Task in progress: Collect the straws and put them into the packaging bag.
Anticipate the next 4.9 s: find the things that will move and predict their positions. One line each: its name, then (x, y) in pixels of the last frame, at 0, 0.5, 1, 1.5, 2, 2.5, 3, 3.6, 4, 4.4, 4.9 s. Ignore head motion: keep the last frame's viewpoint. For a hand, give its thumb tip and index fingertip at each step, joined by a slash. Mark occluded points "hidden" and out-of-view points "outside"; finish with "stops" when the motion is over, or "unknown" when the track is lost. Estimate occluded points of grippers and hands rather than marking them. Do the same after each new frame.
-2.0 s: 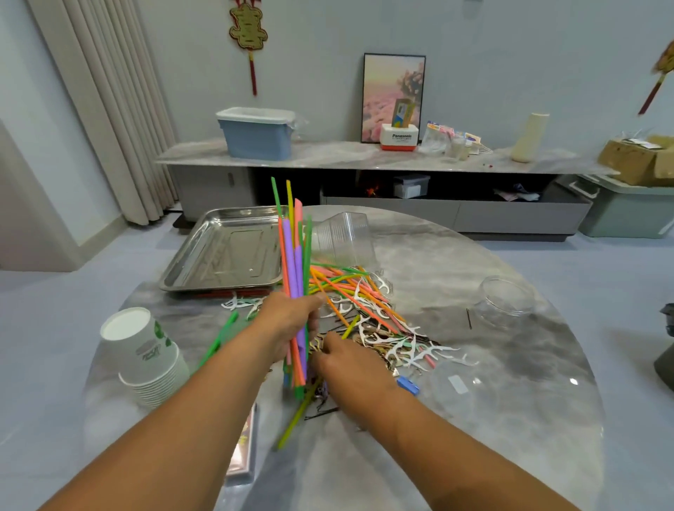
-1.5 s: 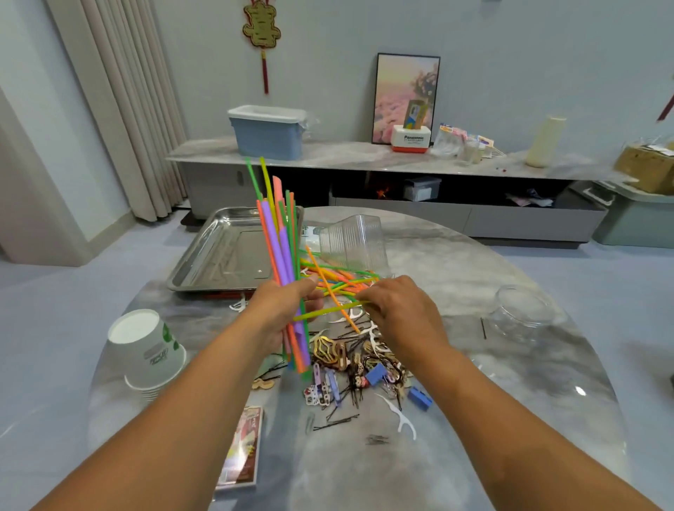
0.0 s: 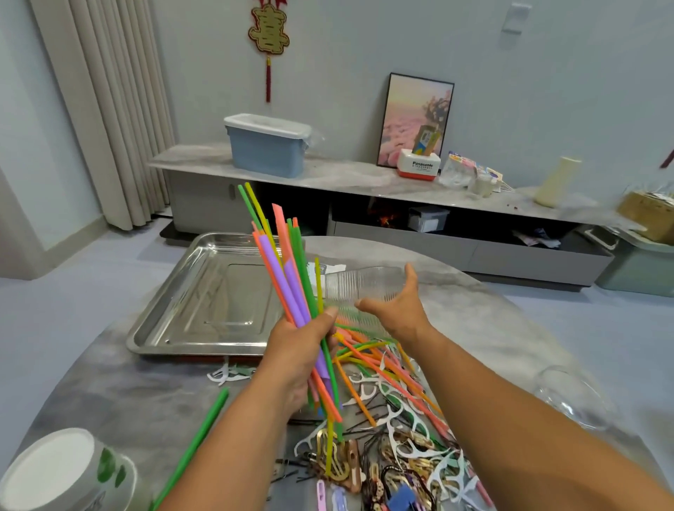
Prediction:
bundle of colorful straws: (302, 314) (307, 330) (291, 346) (291, 346) (291, 351) (294, 353) (293, 351) (321, 361) (342, 367) (348, 343) (361, 326)
yellow straw: (326, 369) (326, 389) (314, 401) (319, 403) (322, 409) (324, 414) (325, 412) (360, 415) (390, 426) hidden hidden
clear plastic box: (365, 295) (484, 326) (463, 330) stops
bunch of orange, pink and yellow straws: (379, 369) (379, 369) (379, 369) (354, 344) (345, 343) (343, 346) (349, 340) (443, 316) (454, 312) (407, 349) (438, 359)
left hand: (334, 308)/(328, 319) (337, 319)/(328, 332) (317, 335)/(314, 342) (320, 342)/(313, 347) (323, 341)/(313, 349) (324, 345)/(320, 355) (326, 346)/(319, 353) (352, 353)/(356, 361) (379, 332)/(375, 359) (428, 335)/(396, 340) (418, 340)/(410, 323)
right hand: (356, 302)/(407, 263) (446, 325)/(520, 297) (404, 297)/(408, 281) (376, 321)/(369, 320) (350, 315)/(362, 319) (315, 358)/(326, 310) (342, 354)/(346, 340) (405, 314)/(399, 309) (443, 308)/(434, 300) (389, 340)/(388, 352) (401, 375)/(427, 281)

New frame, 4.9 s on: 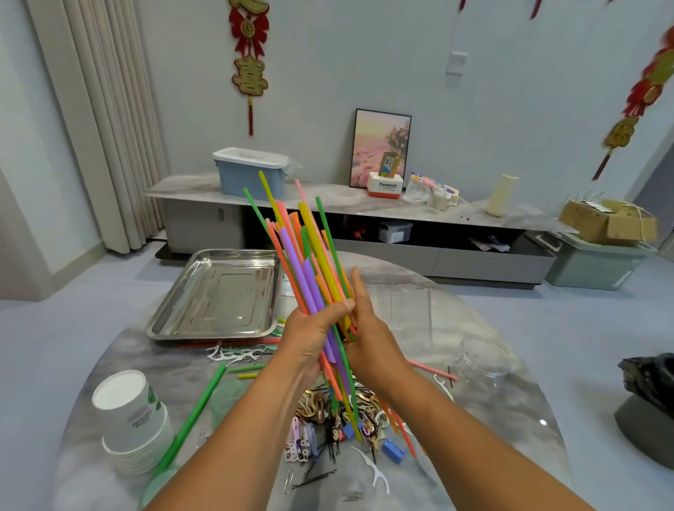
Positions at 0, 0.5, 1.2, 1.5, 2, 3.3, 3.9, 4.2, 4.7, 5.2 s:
bundle of colorful straws: (316, 300) (317, 298) (294, 256) (264, 237) (322, 276) (317, 279) (308, 277) (325, 288) (296, 312) (301, 325)
red-orange straw: (402, 430) (402, 430) (402, 430) (396, 374) (416, 334) hidden hidden hidden hidden hidden
pink straw: (423, 368) (423, 368) (423, 368) (423, 368) (423, 368) (423, 368) (423, 368) (423, 368) (398, 352) (380, 325)
left hand: (352, 306)/(348, 297) (347, 311)/(342, 298) (327, 274)/(321, 264) (309, 258)/(288, 247) (354, 297)/(344, 279) (361, 296)/(350, 287) (355, 294)/(341, 286) (378, 317)/(369, 308) (328, 329)/(315, 319) (332, 345)/(321, 339)
right hand: (346, 334)/(353, 267) (341, 343)/(350, 274) (353, 376)/(349, 341) (382, 377)/(379, 371) (366, 316)/(358, 295) (349, 373)/(355, 329) (405, 350)/(371, 348) (391, 348)/(356, 342) (415, 367)/(402, 349) (395, 344)/(394, 346)

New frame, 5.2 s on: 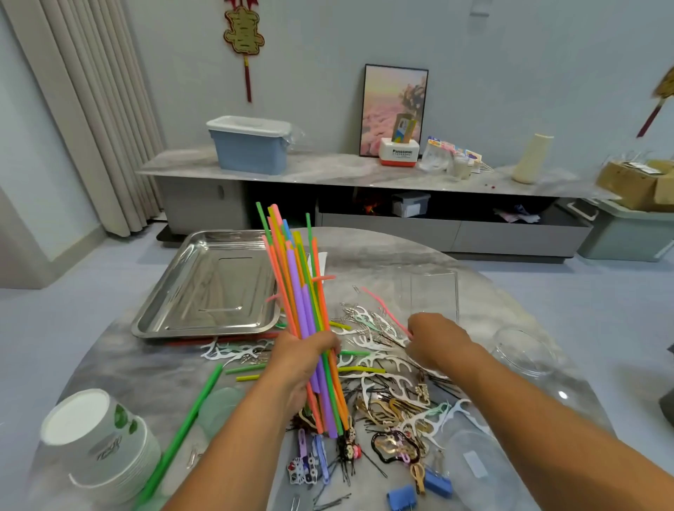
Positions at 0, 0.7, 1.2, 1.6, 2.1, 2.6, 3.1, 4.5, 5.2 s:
bundle of colorful straws: (303, 321) (314, 340) (275, 314) (252, 328) (248, 330) (251, 335) (263, 338) (316, 328) (281, 287)
pink straw: (400, 325) (341, 333) (352, 264) (300, 296) (295, 288) (285, 315) (306, 324) (362, 305) (311, 309)
thin yellow straw: (339, 326) (339, 326) (339, 326) (304, 317) (303, 303) (305, 325) (326, 332) (387, 325) (329, 327)
orange-red straw: (226, 339) (226, 339) (226, 339) (226, 339) (226, 339) (280, 340) (298, 344) (359, 308) (298, 299)
left hand: (341, 345)/(328, 336) (341, 362)/(335, 353) (304, 334)/(301, 330) (282, 336)/(282, 334) (284, 334)/(280, 332) (284, 339)/(280, 338) (295, 342)/(292, 341) (357, 331)/(346, 334) (327, 304)/(308, 299)
right hand: (416, 339)/(415, 340) (317, 287)/(321, 308) (341, 263)/(340, 268) (329, 329)/(319, 321) (313, 318)/(315, 320) (314, 349)/(320, 346) (338, 353)/(341, 346) (387, 344)/(395, 355) (339, 344)/(348, 341)

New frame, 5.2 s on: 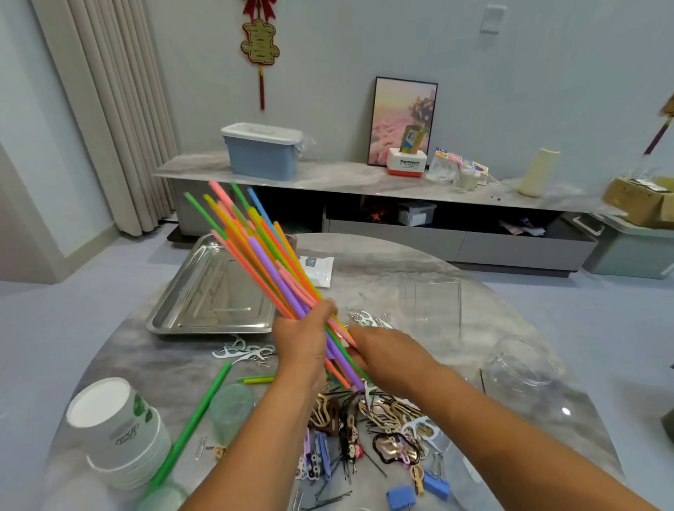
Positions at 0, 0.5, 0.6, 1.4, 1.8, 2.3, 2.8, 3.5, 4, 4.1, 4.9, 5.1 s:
bundle of colorful straws: (292, 290) (251, 259) (254, 259) (282, 286) (249, 261) (224, 276) (268, 305) (261, 282) (209, 230) (204, 227) (228, 230) (235, 241)
pink straw: (321, 311) (301, 326) (300, 331) hidden hidden hidden hidden hidden hidden hidden hidden hidden
pair of yellow and green straws: (263, 379) (263, 379) (311, 376) (309, 303) (281, 302) (261, 310) (301, 332) hidden hidden hidden hidden hidden
thin green straw: hidden hidden hidden hidden hidden (298, 337) (352, 305) (279, 268) (233, 248) (228, 245) (250, 233) (256, 239)
thick green straw: (192, 424) (192, 424) (192, 424) (192, 424) (192, 424) (192, 424) (192, 424) (192, 424) (223, 395) (229, 390) (271, 352) (326, 294)
left hand: (335, 308)/(317, 302) (289, 280)/(270, 275) (292, 284)/(273, 277) (321, 305)/(304, 297) (286, 278)/(269, 275) (258, 291)/(244, 287) (300, 312)/(288, 312) (301, 293)/(290, 291) (249, 257)/(231, 250) (244, 257)/(224, 248) (268, 258)/(251, 253) (273, 269)/(259, 262)
right hand: (345, 346)/(353, 344) (362, 366)/(352, 353) (348, 375)/(338, 361) (328, 303)/(319, 328) (310, 301)/(298, 300) (304, 335)/(307, 335) (394, 331)/(391, 337) (308, 324)/(294, 322) (255, 365)/(256, 352) (255, 349)/(246, 335) (317, 340)/(312, 334) (367, 324)/(368, 318)

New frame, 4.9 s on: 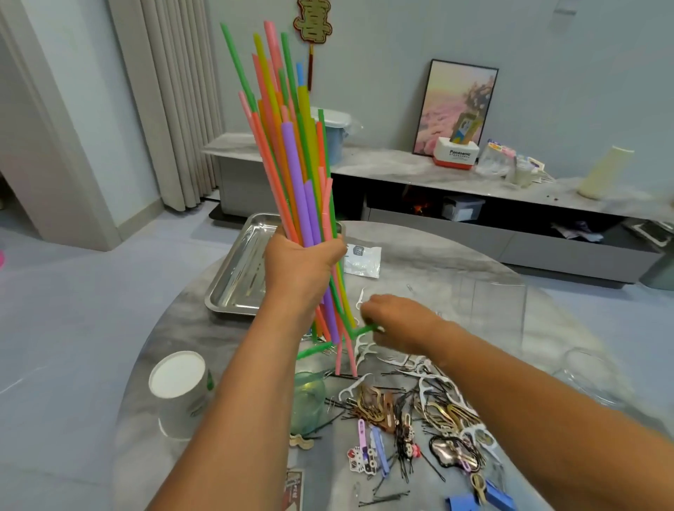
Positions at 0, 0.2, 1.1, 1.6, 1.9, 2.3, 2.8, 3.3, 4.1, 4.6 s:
bundle of colorful straws: (305, 211) (309, 223) (400, 312) (458, 444) (446, 482) (444, 472) (516, 393) (514, 391) (475, 414) (454, 369)
thick green straw: (337, 341) (396, 286) (464, 330) (569, 509) hidden hidden hidden hidden (585, 455) (529, 359)
left hand: (343, 244)/(327, 237) (345, 255)/(331, 247) (452, 353)/(414, 306) (487, 472)/(467, 420) (421, 483)/(448, 465) (429, 497)/(447, 470) outside/(453, 443) (375, 421)/(424, 422) (561, 469)/(486, 369) (502, 354)/(478, 344)
right hand: (373, 332)/(368, 325) (426, 320)/(427, 315) (457, 371)/(428, 363) outside/(448, 419) outside/(432, 464) outside/(430, 444) (465, 428)/(483, 409) (475, 410)/(494, 399) (456, 444)/(450, 400) (434, 436)/(441, 363)

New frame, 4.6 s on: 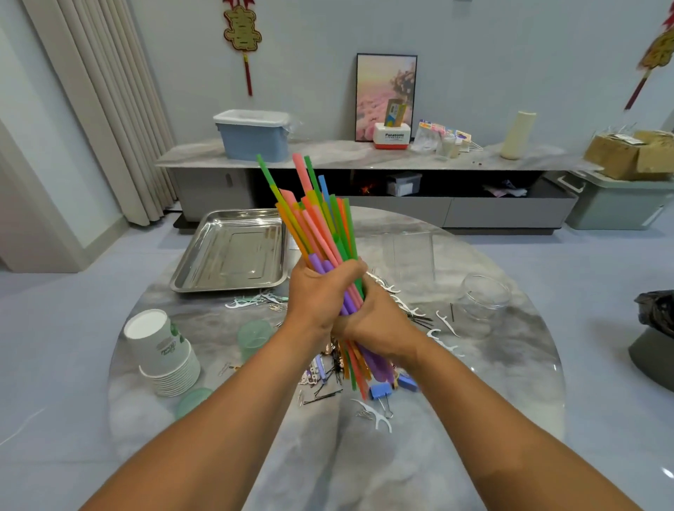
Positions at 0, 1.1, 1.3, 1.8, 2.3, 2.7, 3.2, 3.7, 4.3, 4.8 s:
bundle of colorful straws: (335, 279) (367, 213) (366, 217) (371, 213) (372, 192) (368, 160) (354, 149) (342, 161) (343, 246) (343, 258)
thick green straw: (345, 248) (374, 197) (373, 201) (377, 197) (380, 173) (376, 136) (356, 123) (353, 138) (358, 239) (356, 247)
clear packaging bag with white label: hidden (304, 234) (302, 234) (343, 222) (342, 208) (336, 206) (333, 190) (313, 201) (270, 256) (272, 257)
steel tray: (233, 251) (233, 251) (233, 251) (264, 242) (268, 239) (266, 254) (274, 258) (264, 278) (243, 272) (243, 272)
left hand: (362, 263)/(352, 262) (324, 242)/(310, 230) (315, 240)/(316, 234) (335, 233)/(334, 233) (331, 190)/(332, 195) (326, 174)/(332, 171) (323, 149)/(314, 140) (317, 168)/(297, 161) (326, 268)/(314, 268) (324, 257)/(308, 262)
right hand: (327, 325)/(326, 277) (353, 229)/(361, 221) (353, 235)/(362, 226) (357, 229)/(366, 224) (356, 209)/(368, 204) (349, 184)/(361, 173) (338, 185)/(351, 165) (331, 209)/(349, 188) (331, 292)/(338, 269) (328, 296)/(342, 282)

